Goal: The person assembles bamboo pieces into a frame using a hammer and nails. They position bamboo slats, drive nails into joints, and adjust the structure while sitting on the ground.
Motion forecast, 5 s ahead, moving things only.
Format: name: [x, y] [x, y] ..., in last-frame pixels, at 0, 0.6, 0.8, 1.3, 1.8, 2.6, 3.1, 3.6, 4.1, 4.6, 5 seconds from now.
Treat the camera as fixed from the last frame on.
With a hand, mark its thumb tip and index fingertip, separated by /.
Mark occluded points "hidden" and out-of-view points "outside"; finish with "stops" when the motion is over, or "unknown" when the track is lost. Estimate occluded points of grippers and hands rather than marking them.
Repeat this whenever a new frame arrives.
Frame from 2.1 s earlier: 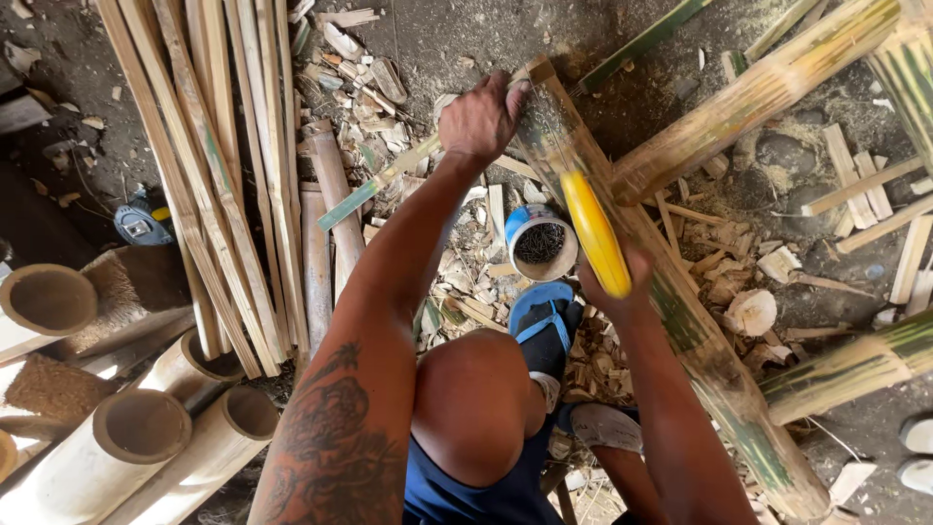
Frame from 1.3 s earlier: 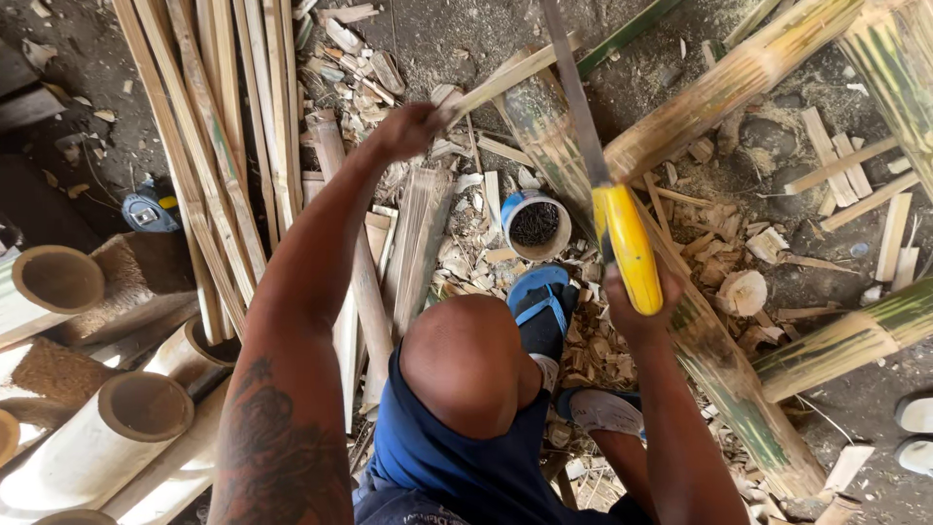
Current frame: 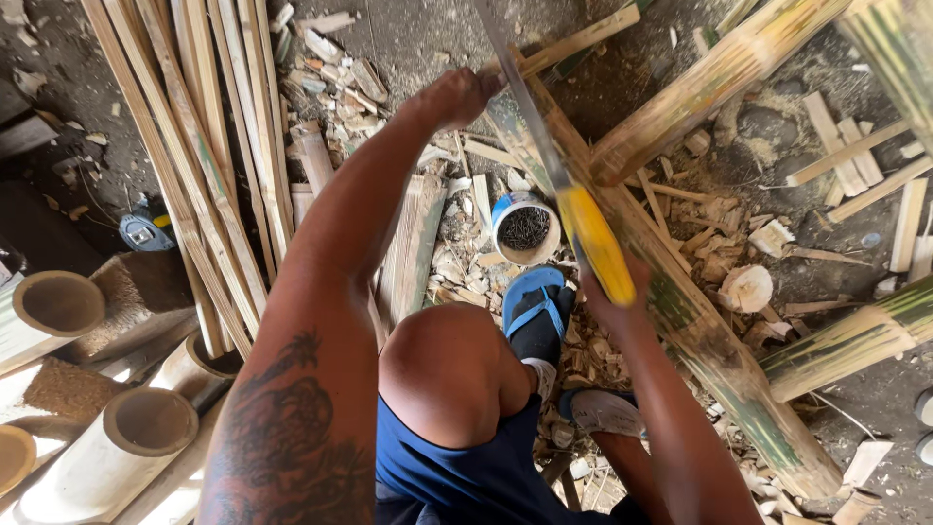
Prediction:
hand saw with yellow handle: [555, 168] [663, 106] [715, 121] [704, 160] stops
thin green-backed bamboo slat: [503, 77] [463, 91] [427, 78] [689, 295] [702, 328] [681, 294] stops
claw hammer with orange and black handle: hidden hidden hidden hidden hidden hidden outside outside outside [763, 464] [750, 381]
clear plastic tub of nails: hidden hidden hidden outside [715, 518] [638, 406] [633, 381] stops
left hand: [501, 78]/[494, 99] [484, 93]/[479, 112] [428, 122]/[413, 110] [688, 294]/[722, 294] [724, 382]/[760, 377] [747, 456]/[755, 454] outside outside [705, 423]/[698, 420] [597, 360]/[601, 353] [658, 288]/[664, 283]
right hand: [582, 257]/[587, 246] [631, 190]/[647, 187] [690, 183]/[684, 163] [815, 451]/[831, 437] outside [692, 449]/[722, 434] outside outside outside [697, 414]/[708, 404] [683, 337]/[706, 325]

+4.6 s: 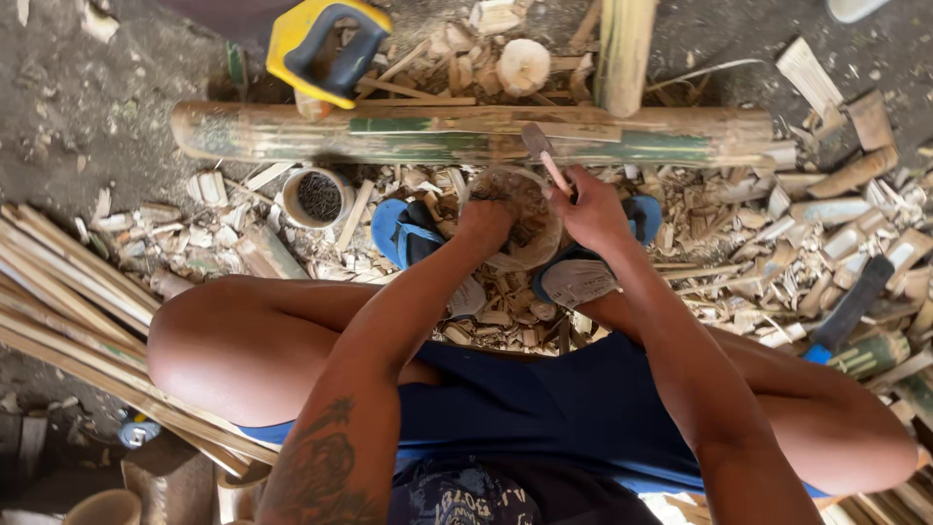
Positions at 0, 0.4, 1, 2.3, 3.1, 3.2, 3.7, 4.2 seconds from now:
claw hammer with orange and black handle: [558, 175] [451, 131] [384, 138] [335, 127] [376, 132] [425, 118] [534, 111] [582, 138]
left hand: [493, 232]/[497, 225] [414, 140]/[412, 133] [361, 123]/[359, 116] [368, 125]/[364, 118] [365, 124]/[361, 120] [368, 132]/[359, 121] [499, 244]/[499, 242] [517, 223]/[517, 221]
right hand: [553, 192]/[564, 177] [471, 152]/[478, 126] [439, 155]/[438, 134] [407, 157]/[408, 121] [432, 166]/[435, 134] [469, 151]/[483, 122] [543, 141]/[552, 124] [571, 171]/[587, 140]

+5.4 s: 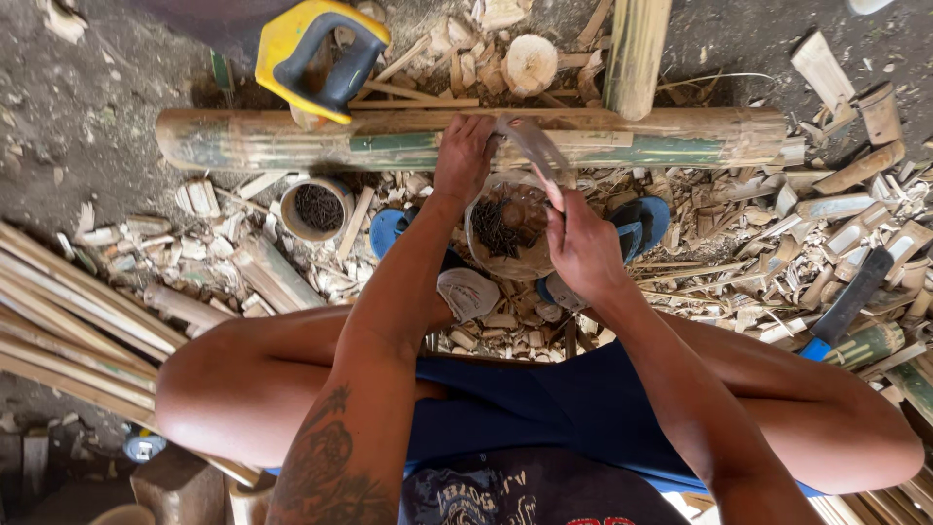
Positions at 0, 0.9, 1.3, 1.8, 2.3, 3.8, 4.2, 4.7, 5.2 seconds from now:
hand saw with yellow handle: [270, 41] [270, 41] [270, 41] [270, 41] [270, 41] [270, 41] [270, 41] [270, 41] [259, 65]
thin green-backed bamboo slat: [491, 141] [448, 141] [394, 143] [390, 143] [390, 143] [385, 145] [385, 144] [428, 127] [390, 143]
claw hammer with orange and black handle: [551, 190] [590, 127] [536, 110] [538, 113] [540, 116] [571, 158] [558, 166] [545, 148] [477, 178]
left hand: [494, 137]/[497, 123] [441, 139]/[459, 121] [416, 163]/[421, 141] [481, 244]/[483, 242] [519, 224]/[537, 213] [502, 131]/[502, 124] [498, 133]/[501, 128] [493, 131]/[501, 113] [332, 119]/[318, 59]
right hand: [555, 210]/[562, 199] [575, 152]/[592, 123] [520, 133]/[531, 121] [522, 136]/[532, 128] [521, 136]/[528, 125] [569, 191]/[577, 154] [559, 207]/[564, 174] [550, 187]/[558, 152] [488, 209]/[486, 177]

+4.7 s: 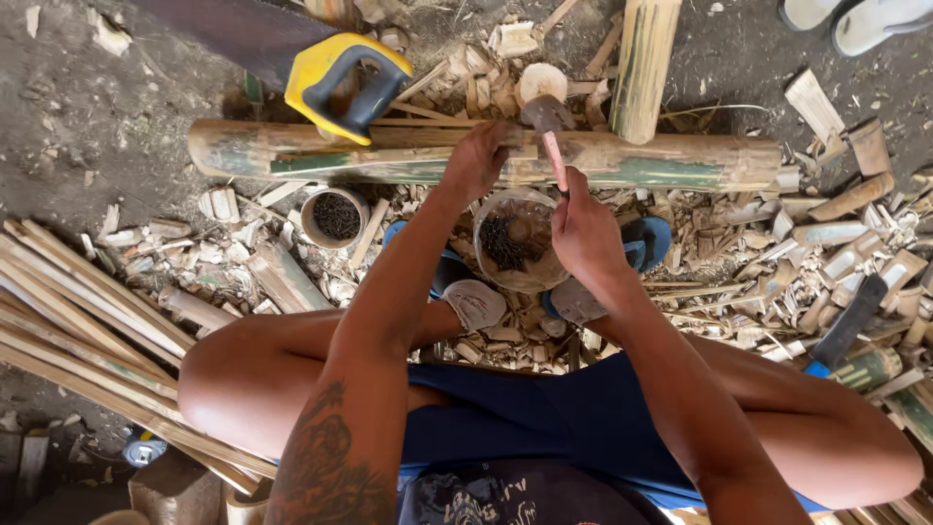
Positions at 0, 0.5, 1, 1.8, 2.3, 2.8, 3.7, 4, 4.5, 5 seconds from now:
hand saw with yellow handle: [284, 58] [296, 80] [213, 65] [190, 27] stops
thin green-backed bamboo slat: [445, 144] [408, 158] [408, 158] [506, 124] [488, 127] [483, 123] [487, 126] [485, 129] [480, 124] [496, 128]
claw hammer with orange and black handle: [557, 165] [492, 190] [501, 187] [656, 162] [658, 160] [626, 173] [626, 152] [623, 154] [573, 122] [396, 108]
left hand: [506, 149]/[515, 133] [356, 134]/[346, 78] [324, 98]/[304, 101] [509, 135]/[514, 113] [499, 121]/[495, 115] [500, 120]/[490, 120] [499, 117]/[487, 113] [496, 119]/[485, 117] [508, 142]/[487, 103] [486, 184]/[487, 145]
right hand: [561, 202]/[568, 169] [502, 220]/[500, 190] [506, 218]/[505, 190] [647, 191]/[645, 168] [649, 185]/[652, 173] [621, 193]/[634, 185] [621, 182]/[635, 178] [618, 180]/[631, 177] [572, 144]/[579, 130] [431, 114]/[393, 94]

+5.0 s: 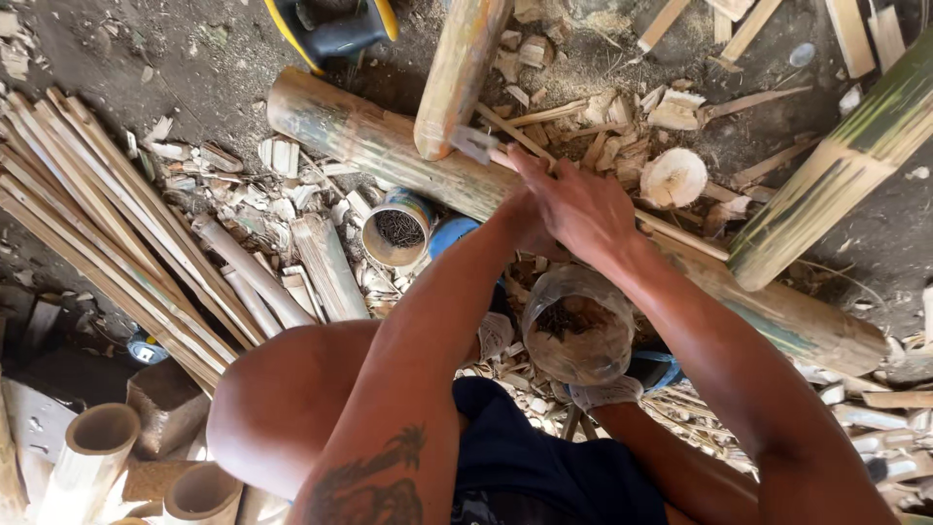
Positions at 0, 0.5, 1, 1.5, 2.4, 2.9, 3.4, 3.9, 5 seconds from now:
thin green-backed bamboo slat: [605, 204] [588, 194] [584, 183] [587, 189] [576, 188] [607, 201] [604, 201] [605, 200] [599, 203]
claw hammer with orange and black handle: [513, 165] [529, 150] [649, 35] [563, 121] [560, 113] [839, 203] [789, 221] [854, 141] [853, 162]
left hand: [567, 265]/[586, 216] [565, 265]/[572, 212] [566, 269]/[601, 186] [562, 269]/[597, 186] [562, 267]/[593, 190] [629, 295]/[676, 216] [647, 300]/[674, 219] stops
right hand: [548, 188]/[516, 148] [547, 173]/[536, 134] [620, 46]/[611, 34] [588, 133]/[579, 132] [566, 107]/[560, 84] [836, 230]/[848, 218] [824, 196]/[820, 215] [850, 187]/[838, 183] [854, 205]/[848, 193]

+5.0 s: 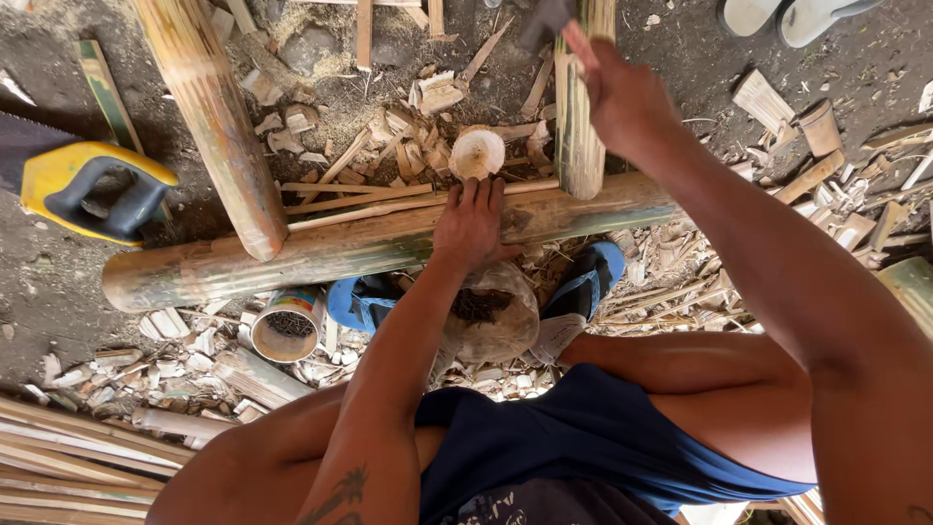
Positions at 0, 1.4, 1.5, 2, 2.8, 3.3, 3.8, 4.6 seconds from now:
thin green-backed bamboo slat: [423, 203] [431, 203] [431, 203] [425, 201] [427, 202] [418, 202] [420, 209] [387, 387]
claw hammer with orange and black handle: [580, 51] [573, 97] [547, 125] [469, 109] [478, 144] [483, 81] [660, 104] hidden
left hand: [522, 252]/[496, 176] [578, 219]/[559, 186] [503, 224]/[473, 179] [444, 264]/[403, 190] [447, 261]/[407, 190] [444, 261]/[403, 189] [444, 263]/[404, 190] [217, 257]/[171, 223]
right hand: [601, 85]/[600, 74] [577, 115]/[580, 99] [564, 147]/[567, 134] [472, 110]/[477, 114] [487, 137]/[481, 140] [469, 116]/[474, 123] [641, 108]/[655, 103] [327, 371]/[301, 359]

